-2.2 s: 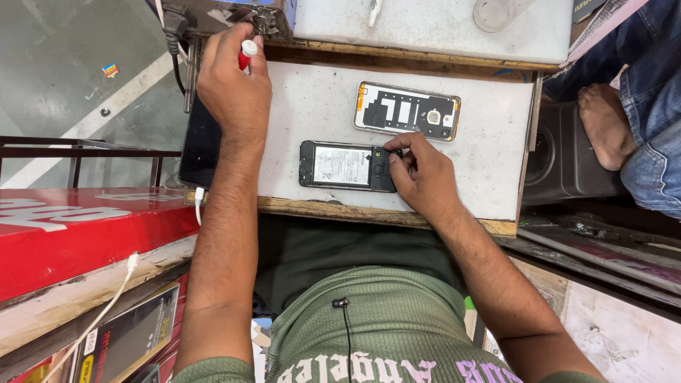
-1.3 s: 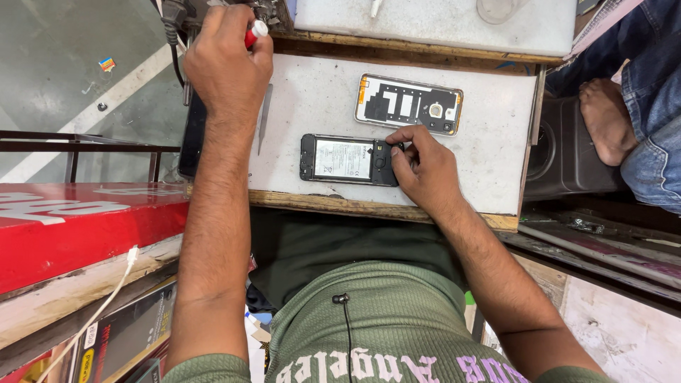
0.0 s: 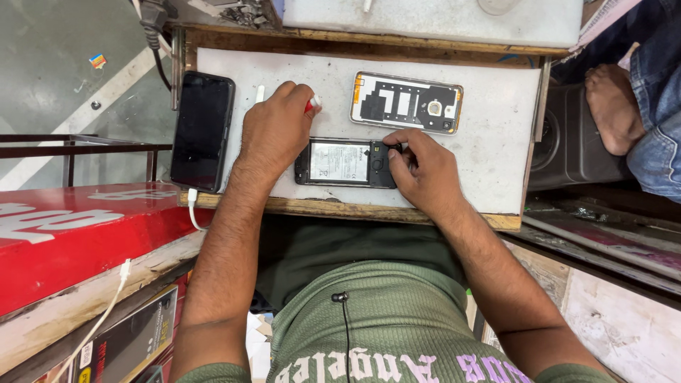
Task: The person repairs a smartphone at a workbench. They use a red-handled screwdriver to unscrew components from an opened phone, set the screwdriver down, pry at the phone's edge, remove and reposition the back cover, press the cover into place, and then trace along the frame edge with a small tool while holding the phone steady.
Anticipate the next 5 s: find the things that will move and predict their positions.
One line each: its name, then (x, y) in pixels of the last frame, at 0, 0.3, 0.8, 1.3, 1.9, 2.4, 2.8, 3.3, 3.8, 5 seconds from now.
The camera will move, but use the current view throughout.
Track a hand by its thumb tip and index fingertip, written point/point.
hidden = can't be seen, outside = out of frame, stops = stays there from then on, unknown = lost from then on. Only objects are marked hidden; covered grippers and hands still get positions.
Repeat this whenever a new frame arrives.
red-handled screwdriver: (312, 104) (296, 104) (298, 118) (300, 106) (309, 106) (308, 95) (231, 17) (234, 44) (230, 39) (239, 49)
left hand: (317, 110)/(306, 104) (308, 108)/(303, 99) (307, 124)/(301, 112) (304, 112)/(300, 100) (313, 112)/(315, 97) (307, 95)/(309, 81) (239, 9)/outside (256, 29)/(239, 19) (245, 20)/(236, 18) (260, 29)/(236, 17)

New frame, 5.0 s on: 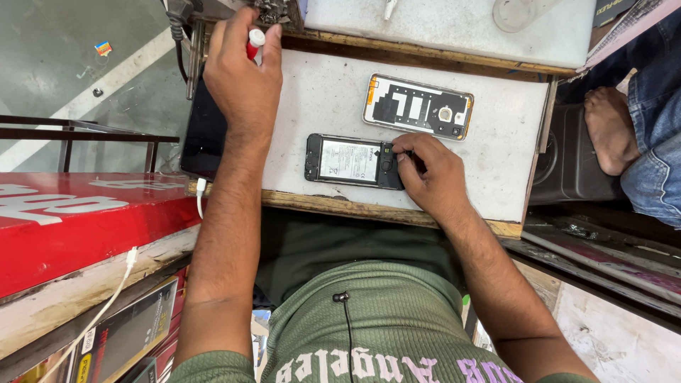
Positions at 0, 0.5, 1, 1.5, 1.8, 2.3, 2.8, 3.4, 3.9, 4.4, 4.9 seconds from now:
red-handled screwdriver: (253, 46) (257, 43) (236, 27) (253, 65) (261, 62) (261, 42) (249, 46) (226, 45) (241, 44) (211, 42) (228, 42)
left hand: (276, 28)/(253, 15) (277, 24)/(259, 17) (257, 5)/(245, 3) (263, 37)/(255, 28) (280, 38)/(253, 19) (277, 22)/(256, 12) (258, 21)/(249, 11) (250, 18)/(236, 12) (254, 32)/(245, 13) (231, 18)/(224, 13) (246, 18)/(237, 5)

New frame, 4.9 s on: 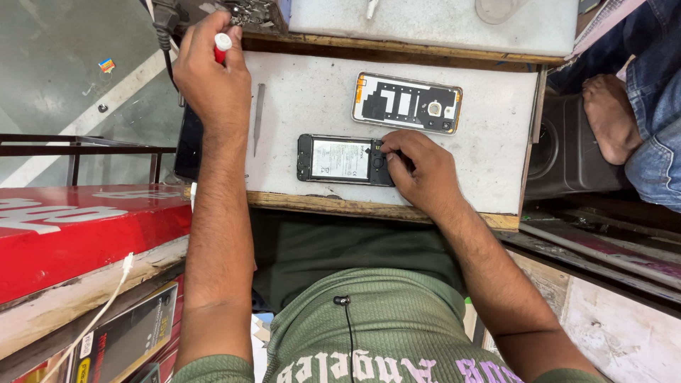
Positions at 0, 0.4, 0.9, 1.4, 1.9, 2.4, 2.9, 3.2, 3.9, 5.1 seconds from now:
red-handled screwdriver: (220, 50) (216, 51) (231, 56) (306, 110) (281, 93) (288, 94) (339, 154) (342, 159) (345, 161) (361, 174)
left hand: (237, 27)/(226, 14) (231, 26)/(224, 17) (235, 32)/(229, 25) (308, 114)/(298, 94) (290, 84)/(270, 68) (299, 89)/(268, 54) (352, 154)/(325, 118) (354, 159)/(331, 126) (359, 165)/(336, 132) (383, 187)/(363, 155)
right hand: (391, 155)/(387, 147) (392, 156)/(387, 148) (390, 157)/(385, 149) (391, 156)/(387, 147) (393, 157)/(388, 148) (394, 157)/(389, 149) (378, 175)/(380, 151) (376, 178)/(376, 154) (378, 186)/(376, 160) (407, 152)/(392, 141)

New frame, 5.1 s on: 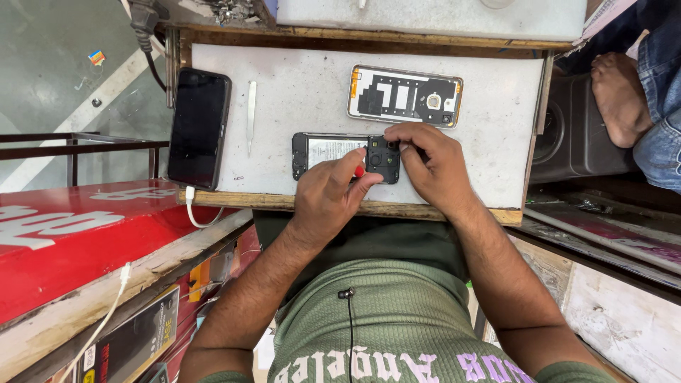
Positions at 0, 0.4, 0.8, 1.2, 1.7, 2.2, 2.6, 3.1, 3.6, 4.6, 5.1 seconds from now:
red-handled screwdriver: (359, 170) (352, 166) (377, 186) (375, 179) (375, 176) (379, 178) (388, 188) (388, 187) (383, 181) (438, 322) (445, 342)
left hand: (382, 182)/(360, 152) (378, 178)/(351, 143) (385, 195)/(409, 190) (381, 191)/(400, 180) (374, 187)/(399, 174) (386, 190)/(406, 180) (384, 196)/(411, 191) (388, 195)/(415, 189) (387, 190)/(413, 182) (443, 349)/(461, 342) (433, 354)/(445, 352)
right hand: (406, 145)/(391, 134) (406, 144)/(394, 135) (407, 144)/(394, 137) (408, 144)/(396, 135) (436, 127)/(426, 118) (416, 136)/(402, 126) (414, 138)/(401, 130) (414, 140)/(399, 131) (416, 143)/(398, 131) (436, 131)/(426, 130) (437, 131)/(428, 129)

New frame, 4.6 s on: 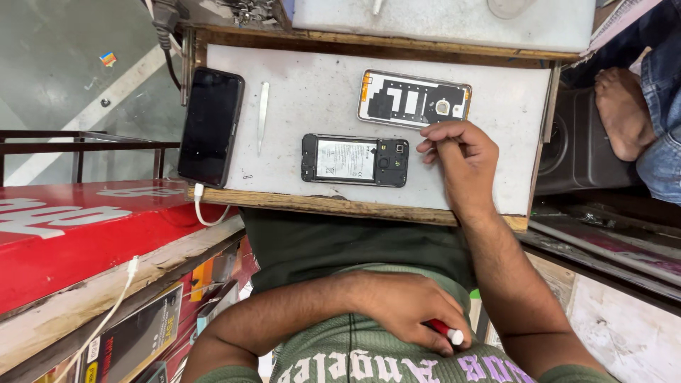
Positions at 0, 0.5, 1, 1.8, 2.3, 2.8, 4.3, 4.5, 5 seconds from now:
red-handled screwdriver: (442, 329) (449, 349) (421, 337) (236, 78) (227, 36) (226, 39) (366, 157) (368, 155) (340, 120)
left hand: (447, 355)/(465, 349) (436, 361)/(448, 359) (417, 357)/(440, 361) (260, 51)/(252, 40) (240, 10)/outside (236, 14)/outside (393, 162)/(394, 156) (395, 162)/(396, 156) (347, 127)/(340, 114)
right hand: (442, 138)/(433, 136) (444, 137)/(435, 136) (443, 136)/(435, 135) (435, 137)/(425, 137) (436, 139)/(424, 137) (436, 140)/(423, 139) (400, 157)/(401, 154) (403, 156)/(403, 153) (405, 153)/(406, 150)

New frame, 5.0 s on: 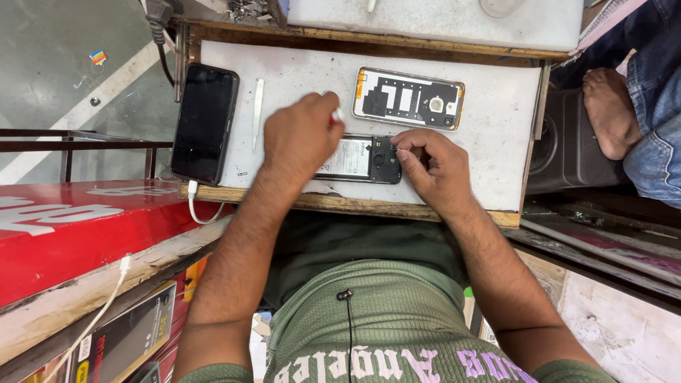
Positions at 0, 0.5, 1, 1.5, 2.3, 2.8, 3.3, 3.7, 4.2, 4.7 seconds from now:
red-handled screwdriver: (334, 118) (290, 85) (303, 87) (268, 83) (308, 97) (310, 103) (314, 111) (309, 109) (305, 111) (315, 120)
tiny metal screw: (397, 147) (406, 144) hidden hidden (356, 115) (357, 118) (357, 122) (356, 118) (357, 121) (359, 124)
left hand: (342, 125)/(334, 112) (303, 73)/(286, 65) (314, 76)/(290, 53) (283, 72)/(242, 52) (326, 92)/(285, 66) (333, 102)/(288, 71) (339, 114)/(290, 81) (328, 111)/(279, 74) (323, 113)/(276, 77) (334, 121)/(293, 95)
right hand: (398, 151)/(400, 148) (404, 147)/(406, 141) (381, 102)/(386, 97) outside (359, 126)/(361, 110) (359, 124)/(362, 117) (359, 126)/(365, 122) (356, 136)/(360, 119) (360, 128)/(363, 124) (362, 128)/(365, 123)

